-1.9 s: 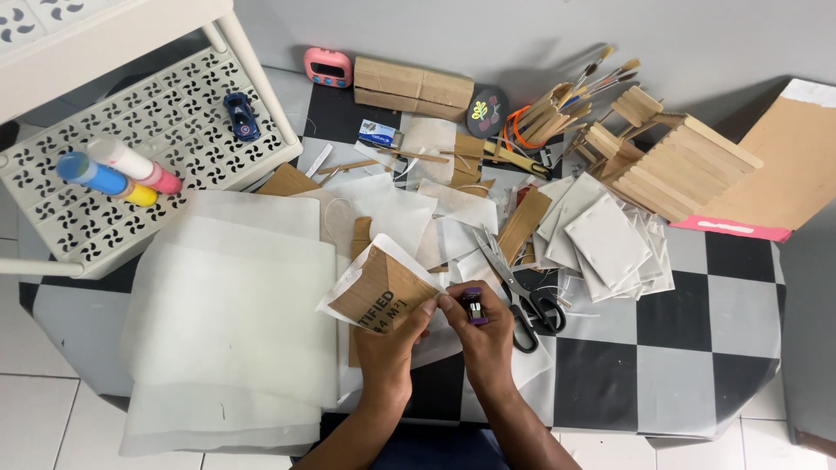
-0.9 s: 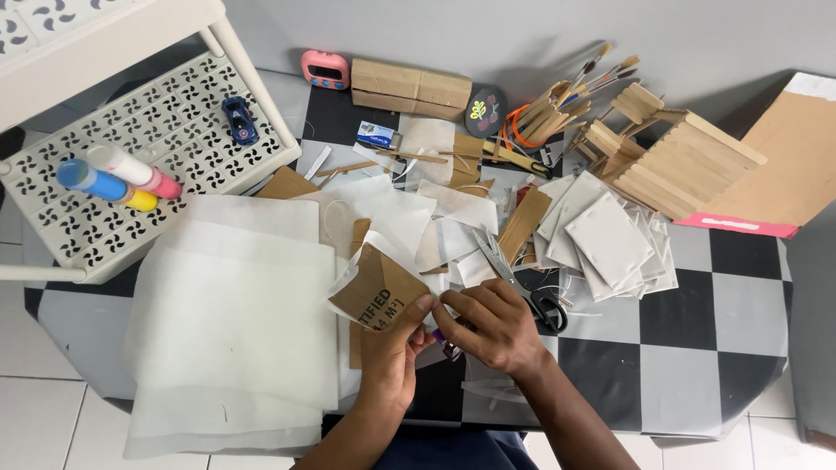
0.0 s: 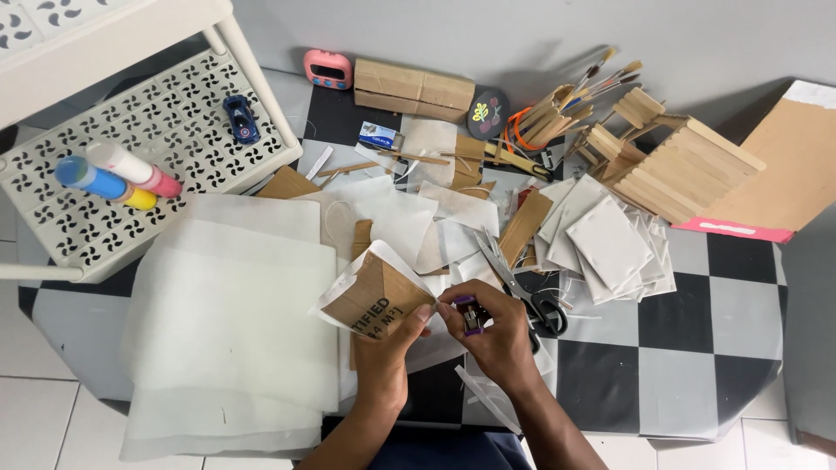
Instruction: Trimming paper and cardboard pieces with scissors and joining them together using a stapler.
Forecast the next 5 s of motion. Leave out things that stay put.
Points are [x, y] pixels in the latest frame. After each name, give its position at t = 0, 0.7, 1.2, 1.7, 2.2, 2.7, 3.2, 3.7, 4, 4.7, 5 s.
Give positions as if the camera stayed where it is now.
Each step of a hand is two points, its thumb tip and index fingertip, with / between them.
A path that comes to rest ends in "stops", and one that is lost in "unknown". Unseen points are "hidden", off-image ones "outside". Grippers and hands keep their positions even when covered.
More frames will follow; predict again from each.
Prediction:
cardboard square covered with white paper: [374, 295] [381, 295] [381, 303] [380, 300] [386, 299] [390, 278] [397, 283] [430, 320] [437, 341] [446, 341] [452, 342]
small purple stapler: [472, 316] [481, 320] [479, 318] [456, 351] [463, 351] [491, 295] [495, 291] [503, 328] [500, 324] [503, 326] [512, 338]
left hand: [426, 309]/[409, 291] [431, 312]/[410, 291] [436, 314]/[416, 291] [429, 315]/[417, 309] [438, 315]/[425, 306] [441, 296]/[427, 289] [447, 302]/[428, 276] [470, 333]/[456, 322] [462, 331]/[451, 323] [467, 324]/[459, 319] [473, 328]/[468, 327]
right hand: [442, 306]/[440, 304] [446, 314]/[445, 303] [447, 306]/[453, 307] [450, 310]/[449, 319] [451, 318]/[450, 318] [456, 293]/[456, 299] [463, 287]/[463, 296] [465, 322]/[475, 319] [461, 327]/[466, 319] [469, 322]/[472, 317] [488, 330]/[481, 326]

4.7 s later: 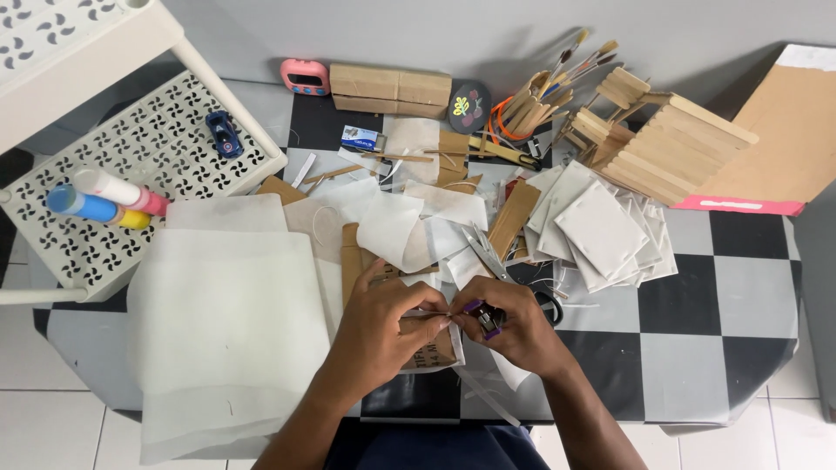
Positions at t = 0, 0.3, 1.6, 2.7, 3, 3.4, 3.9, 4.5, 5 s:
cardboard square covered with white paper: [428, 338] [433, 339] [426, 341] [425, 343] [422, 340] [426, 294] [430, 282] [407, 267] [400, 270]
small purple stapler: [485, 320] [494, 332] [477, 323] [463, 327] [460, 332] [461, 359] [445, 382] [463, 348] [444, 331]
left hand: [449, 320]/[440, 316] [453, 324]/[447, 323] [437, 321]/[433, 317] [426, 316]/[423, 314] [428, 319]/[416, 318] [435, 334]/[425, 318] [434, 333]/[434, 345] [420, 326]/[421, 329] [419, 326]/[398, 345]
right hand: [452, 318]/[453, 313] [471, 325]/[460, 322] [443, 318]/[447, 320] [437, 309]/[439, 313] [434, 314]/[438, 312] [452, 323]/[446, 319] [450, 338]/[456, 361] [433, 352]/[455, 332] [437, 349]/[425, 315]

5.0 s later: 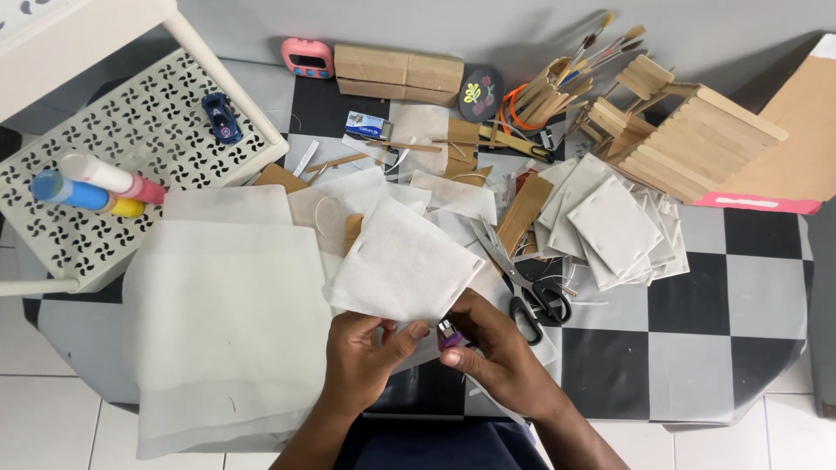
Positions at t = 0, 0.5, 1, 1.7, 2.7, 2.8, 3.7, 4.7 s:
cardboard square covered with white paper: [405, 268] [415, 285] [414, 292] [412, 297] [422, 298] [422, 293] [382, 249] [409, 301]
small purple stapler: [451, 334] [443, 334] [444, 337] [440, 339] [440, 338] [440, 337] [479, 309] [490, 385]
left hand: [424, 327]/[402, 345] [426, 328]/[419, 327] [429, 329]/[425, 310] [426, 332]/[420, 312] [426, 329]/[416, 333] [423, 325]/[421, 318] [386, 286]/[387, 267] [401, 336]/[406, 314]
right hand: [445, 354]/[431, 316] [434, 354]/[436, 314] [433, 358]/[432, 315] [428, 361]/[439, 340] [430, 360]/[437, 344] [430, 356]/[443, 345] [446, 322]/[460, 309] [449, 346]/[489, 340]

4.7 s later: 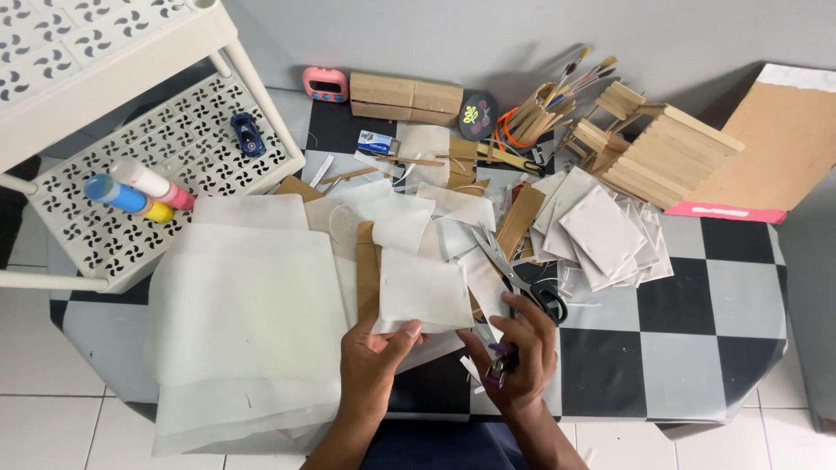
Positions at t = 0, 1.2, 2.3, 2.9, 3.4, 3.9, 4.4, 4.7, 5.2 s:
cardboard square covered with white paper: [422, 292] [423, 320] [437, 340] [433, 332] [438, 299] [423, 247] [425, 259] [424, 269] [420, 267]
small purple stapler: [499, 364] [483, 295] [462, 295] [449, 312] [433, 323] [464, 320] [499, 316] [477, 334] [508, 295]
left hand: [415, 323]/[419, 306] [412, 299]/[413, 306] [424, 308]/[430, 310] [424, 298]/[424, 305] [410, 285]/[421, 283] [418, 306]/[436, 272] [449, 290]/[450, 283] [438, 307]/[438, 302] [447, 307]/[434, 266]
right hand: [460, 331]/[497, 323] [439, 303]/[451, 282] [431, 299]/[435, 302] [440, 287]/[433, 291] [448, 290]/[421, 274] [430, 297]/[444, 279] [460, 301]/[461, 293] [449, 311]/[454, 306] [483, 281]/[478, 295]

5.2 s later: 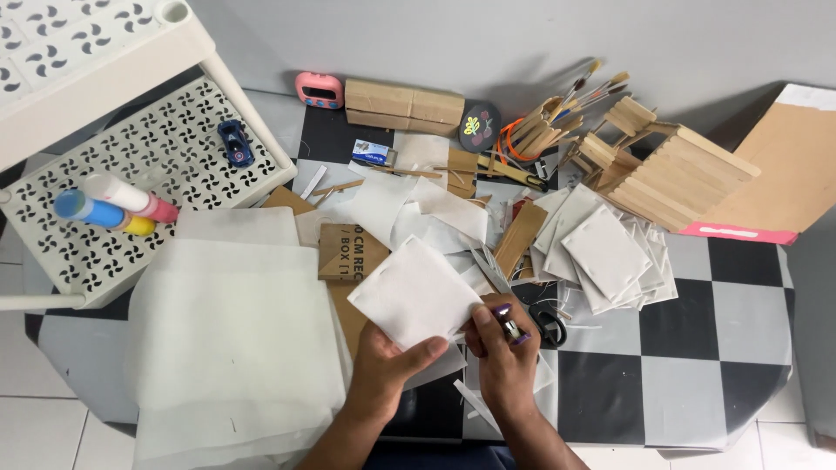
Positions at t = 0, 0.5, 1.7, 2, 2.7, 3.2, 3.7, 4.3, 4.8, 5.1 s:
cardboard square covered with white paper: [414, 294] [393, 304] [386, 315] [390, 315] [413, 272] [442, 267] [427, 308] [410, 280] stops
small purple stapler: [507, 325] [487, 327] [458, 334] [462, 332] [476, 311] [466, 352] [517, 315] [498, 324] [484, 330] [487, 325]
left hand: [442, 341]/[429, 292] [436, 327]/[417, 292] [430, 331]/[419, 298] [427, 330]/[411, 285] [414, 307]/[415, 291] [433, 316]/[454, 298] [433, 321]/[427, 295] [460, 336]/[441, 292] [435, 316]/[427, 294] [440, 320]/[433, 301]
right hand: [481, 310]/[475, 324] [454, 323]/[463, 313] [455, 349]/[454, 318] [460, 344]/[457, 317] [480, 313]/[474, 291] [459, 329]/[456, 315] [487, 306]/[489, 316] [466, 309]/[461, 326] [449, 325]/[452, 323] [451, 316]/[456, 328]

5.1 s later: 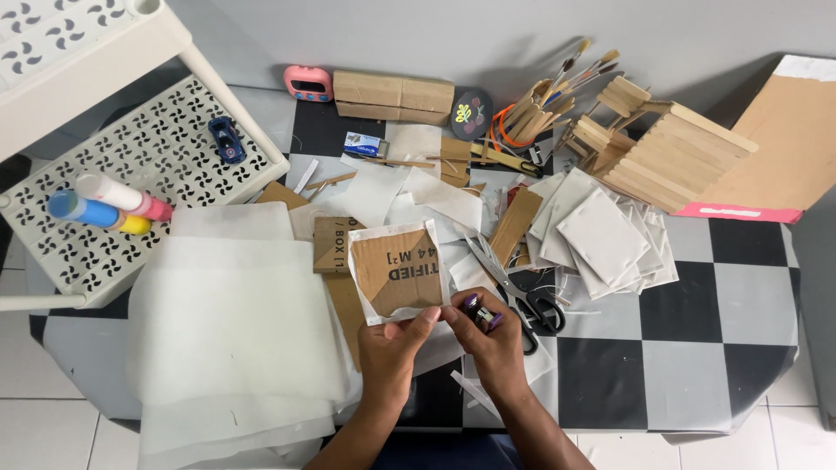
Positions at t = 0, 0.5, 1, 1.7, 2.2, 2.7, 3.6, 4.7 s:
cardboard square covered with white paper: [398, 272] [394, 276] [390, 282] [380, 285] [381, 278] [378, 275] [376, 288] [408, 270]
small purple stapler: [481, 315] [479, 330] [477, 321] [466, 340] [447, 361] [465, 345] [467, 325] [437, 364]
left hand: [434, 311]/[426, 293] [435, 312]/[413, 282] [437, 318]/[415, 283] [425, 316]/[393, 284] [420, 310]/[406, 281] [418, 309]/[391, 277] [429, 315]/[425, 304] [423, 314]/[421, 328]
right hand: [445, 307]/[451, 318] [444, 314]/[452, 312] [446, 314]/[448, 320] [435, 318]/[443, 317] [436, 327]/[433, 315] [433, 324]/[430, 315] [433, 318]/[433, 321] [432, 327]/[434, 326]

